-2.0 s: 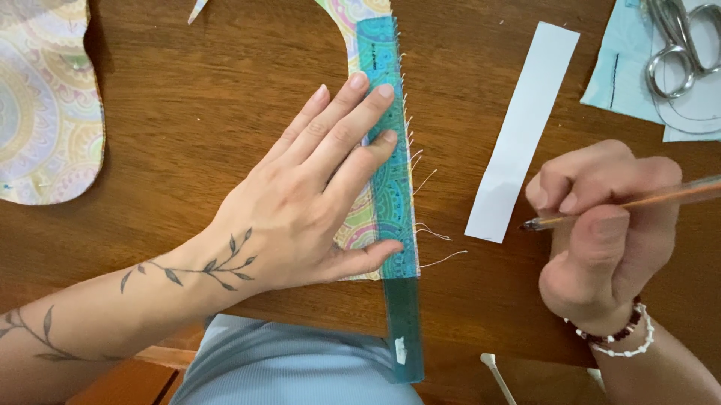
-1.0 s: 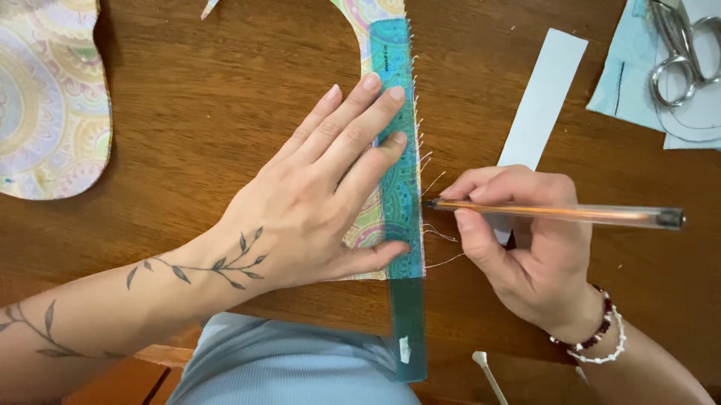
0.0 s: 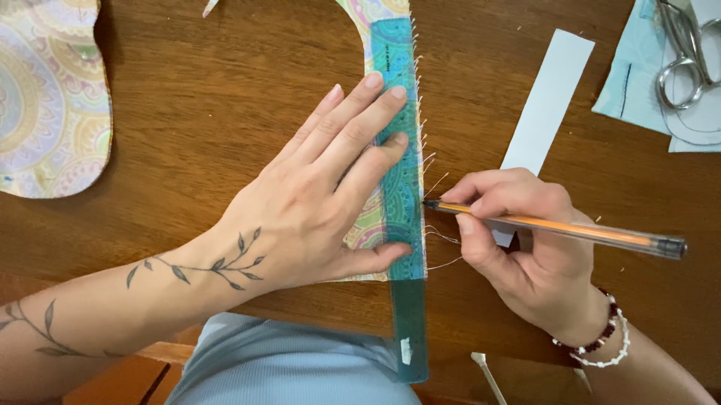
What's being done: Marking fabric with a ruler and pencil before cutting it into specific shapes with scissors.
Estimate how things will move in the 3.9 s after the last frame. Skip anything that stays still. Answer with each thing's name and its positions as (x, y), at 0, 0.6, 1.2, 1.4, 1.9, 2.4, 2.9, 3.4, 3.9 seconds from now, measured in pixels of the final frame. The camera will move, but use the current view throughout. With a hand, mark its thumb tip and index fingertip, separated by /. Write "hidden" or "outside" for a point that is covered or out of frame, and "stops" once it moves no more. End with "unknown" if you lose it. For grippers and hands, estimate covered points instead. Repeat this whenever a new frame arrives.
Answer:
orange ballpoint pen: (554, 226) (558, 220) (538, 244) (534, 192) (533, 214) (551, 217) (566, 221) (592, 143) (597, 131)
teal plastic ruler: (402, 199) (403, 199) (404, 199) (405, 201) (406, 198) (397, 191) (539, 136) (551, 122) (551, 122)
white paper strip: (544, 120) (544, 120) (544, 120) (544, 120) (544, 120) (544, 120) (582, 98) (569, 98) (569, 98)
metal scissors: (687, 45) (687, 45) (687, 45) (687, 45) (687, 45) (687, 45) (687, 45) (687, 45) (717, 9)
patterned fabric piece with frayed straight edge: (370, 216) (371, 216) (371, 217) (374, 223) (372, 226) (354, 220) (362, 193) (365, 144) (376, 142)
left hand: (415, 253)/(401, 150) (419, 251)/(403, 147) (414, 250)/(403, 144) (414, 253)/(402, 146) (411, 253)/(400, 144) (401, 228)/(398, 140) (336, 230)/(317, 172) (351, 192)/(390, 54) (374, 112)/(364, 96)
right hand: (466, 219)/(481, 210) (471, 218)/(490, 202) (452, 220)/(460, 224) (452, 173)/(455, 173) (448, 203)/(445, 194) (483, 345)/(513, 365) (518, 248)/(532, 207) (652, 129)/(707, 125) outside

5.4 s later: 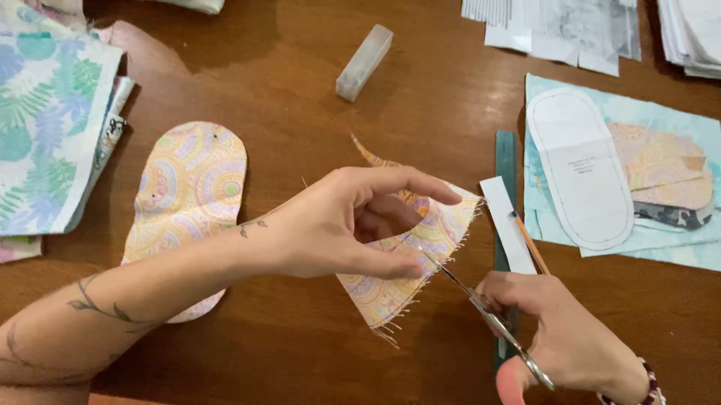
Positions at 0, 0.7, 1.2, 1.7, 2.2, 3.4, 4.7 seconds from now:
metal scissors: (484, 309) (470, 301) (470, 299) (467, 297) (468, 298) (470, 298) (565, 262)
patterned fabric piece with frayed straight edge: (400, 276) (398, 277) (392, 282) (389, 284) (387, 285) (382, 282) (434, 311)
left hand: (423, 273)/(455, 212) (414, 270)/(443, 243) (412, 273)/(441, 246) (413, 272)/(440, 247) (411, 270)/(438, 246) (409, 266)/(439, 236) (453, 277)/(480, 234)
right hand: (501, 392)/(506, 326) (505, 379)/(508, 339) (504, 378)/(509, 339) (505, 376)/(510, 337) (500, 379)/(510, 339) (486, 375)/(526, 340) (449, 300)/(490, 267)

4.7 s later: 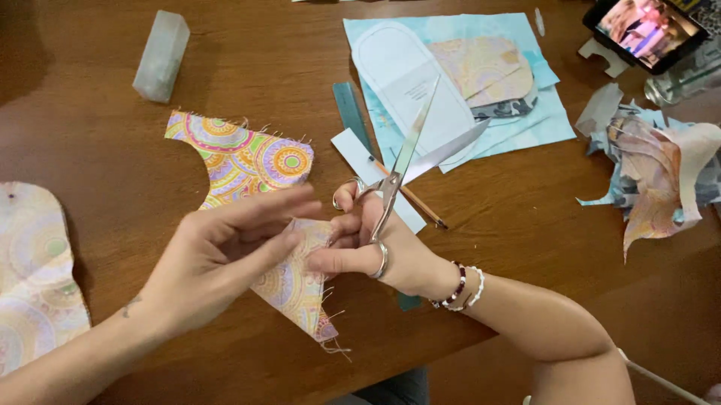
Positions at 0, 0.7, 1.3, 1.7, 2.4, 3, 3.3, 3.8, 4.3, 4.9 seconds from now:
metal scissors: (392, 186) (470, 145) (348, 239) (347, 243) (349, 234) (360, 228) (362, 227) (349, 237) (352, 256) (353, 243)
patterned fabric piece with frayed straight edge: (299, 279) (307, 207) (175, 129) (219, 168) (224, 173) (213, 168) (205, 164) (183, 155) (219, 174) (204, 167)
left hand: (295, 241)/(312, 190) (294, 246)/(304, 221) (183, 161)/(179, 113) (219, 197)/(236, 177) (228, 202)/(246, 189) (215, 199)/(234, 169) (213, 200)/(229, 166) (190, 191)/(203, 166) (235, 224)/(232, 207) (222, 224)/(224, 198)
right hand: (316, 262)/(347, 215) (377, 181)/(392, 162) (369, 320)/(379, 259) (365, 318)/(365, 266) (365, 310)/(376, 271) (371, 303)/(390, 271) (370, 303)/(394, 271) (366, 312)/(383, 272) (361, 327)/(380, 281) (361, 321)/(389, 280)

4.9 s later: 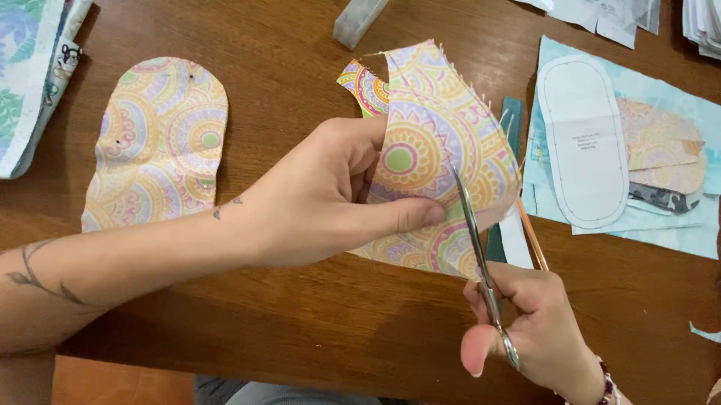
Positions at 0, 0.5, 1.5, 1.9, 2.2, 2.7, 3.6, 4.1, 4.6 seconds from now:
metal scissors: (482, 270) (482, 283) (478, 280) (478, 275) (475, 285) (469, 285) (464, 295) (462, 288) (463, 284)
patterned fabric piece with frayed straight edge: (451, 152) (449, 125) (450, 169) (453, 170) (453, 174) (461, 201) (454, 213) (448, 209) (445, 204)
left hand: (440, 215)/(448, 189) (429, 202)/(486, 154) (431, 223)/(492, 157) (434, 224)/(489, 157) (433, 234)/(500, 129) (443, 270)/(484, 88) (416, 243)/(473, 199) (417, 242)/(472, 192) (410, 239)/(471, 191)
right hand: (475, 355)/(496, 322) (501, 371)/(494, 325) (475, 359)/(496, 326) (475, 356)/(504, 320) (500, 371)/(492, 327) (488, 367)/(449, 308) (488, 370)/(470, 328) (471, 370)/(489, 332) (463, 362)/(489, 330)

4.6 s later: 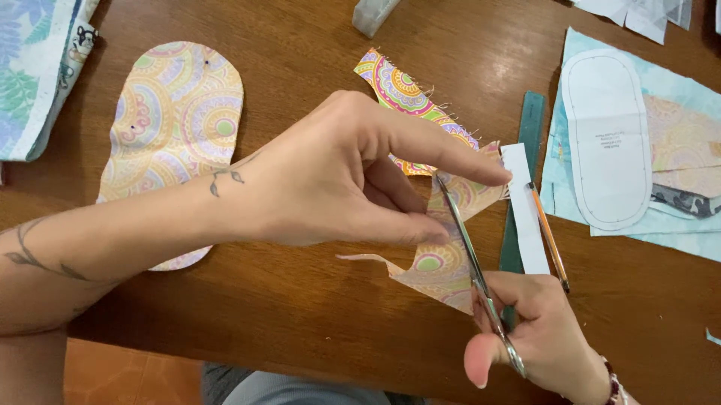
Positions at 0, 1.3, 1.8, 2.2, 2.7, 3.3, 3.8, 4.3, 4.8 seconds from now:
metal scissors: (479, 281) (478, 286) (488, 289) (565, 265) outside outside (643, 270) (559, 238) (581, 240)
patterned fabric piece with frayed straight edge: (473, 199) (470, 206) (476, 198) (492, 202) (440, 222) (444, 236) (448, 254) (447, 246) (455, 216)
triangular patterned fabric offcut: hidden hidden (409, 266) (431, 268) outside outside outside stops
left hand: (434, 234)/(502, 185) (437, 256)/(504, 194) (442, 263)/(509, 188) (462, 264)/(509, 166) (429, 211)/(446, 169) (423, 252)/(458, 187) (431, 262)/(465, 206) (424, 220)/(443, 168) (425, 255)/(440, 206)
right hand: (478, 361)/(504, 329) (482, 369)/(499, 332) (512, 385)/(511, 336) (458, 337)/(484, 300) outside outside (556, 357)/(555, 258) (479, 291)/(486, 244) (485, 278)/(535, 255)

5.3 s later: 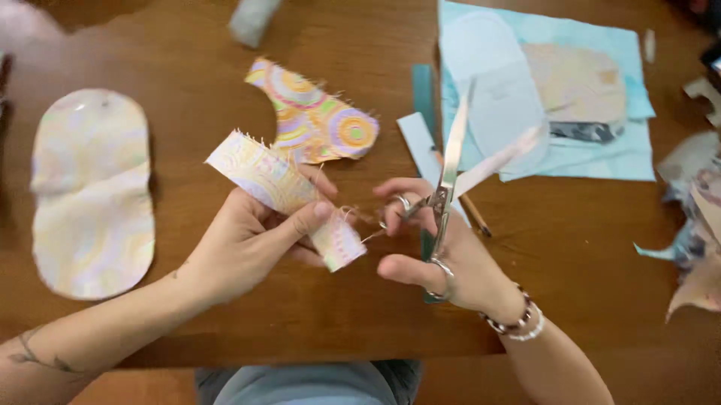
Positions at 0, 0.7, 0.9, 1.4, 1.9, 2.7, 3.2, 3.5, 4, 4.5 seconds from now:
metal scissors: (443, 197) (369, 287) (358, 293) (350, 287) (352, 278) (355, 296) (430, 311) (491, 304) (501, 302) (493, 294)
patterned fabric piece with frayed straight edge: (287, 194) (274, 226) (267, 234) (246, 237) (244, 232) (257, 229) (341, 254) (389, 262) (409, 263) (386, 255)
left hand: (325, 209)/(331, 196) (319, 237)/(304, 222) (319, 242)/(308, 232) (303, 243)/(299, 245) (299, 235)/(287, 234) (313, 246)/(306, 240) (365, 307)/(347, 267) (393, 323)/(393, 303) (424, 326)/(436, 295) (398, 299)/(404, 281)
right hand: (379, 263)/(390, 210) (351, 384)/(356, 316) (329, 379)/(347, 315) (311, 369)/(341, 317) (316, 351)/(343, 318) (322, 367)/(351, 345) (462, 389)/(394, 353) (405, 335)/(434, 312) (421, 310)/(449, 306) (444, 337)/(436, 311)

